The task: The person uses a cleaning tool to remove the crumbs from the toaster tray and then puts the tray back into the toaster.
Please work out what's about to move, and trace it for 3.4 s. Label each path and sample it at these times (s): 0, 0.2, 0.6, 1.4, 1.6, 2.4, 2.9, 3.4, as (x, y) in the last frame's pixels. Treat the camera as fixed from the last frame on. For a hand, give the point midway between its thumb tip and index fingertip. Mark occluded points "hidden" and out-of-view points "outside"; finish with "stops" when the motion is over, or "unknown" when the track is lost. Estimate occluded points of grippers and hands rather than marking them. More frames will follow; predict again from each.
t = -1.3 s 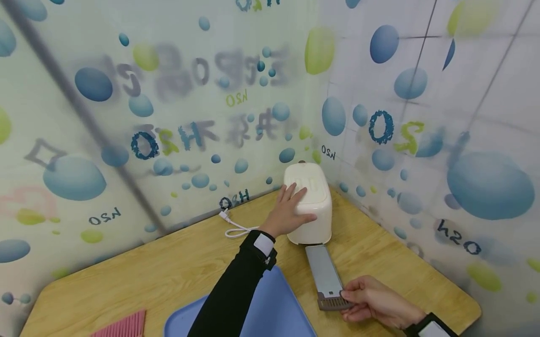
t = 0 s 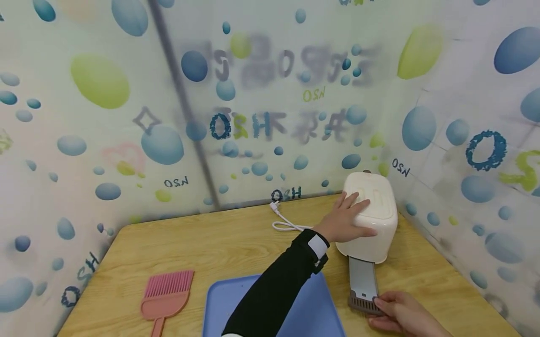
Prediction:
gray metal crumb tray: (364, 284) (363, 282) (363, 280) (362, 271) (362, 270) (360, 262) (359, 261) hidden
left hand: (378, 216) (379, 216) (378, 216) (379, 216) (378, 216) (378, 216) (378, 216) (360, 220)
right hand: (380, 304) (379, 299) (378, 293) (377, 283) (378, 281) (377, 267) (388, 258) unknown

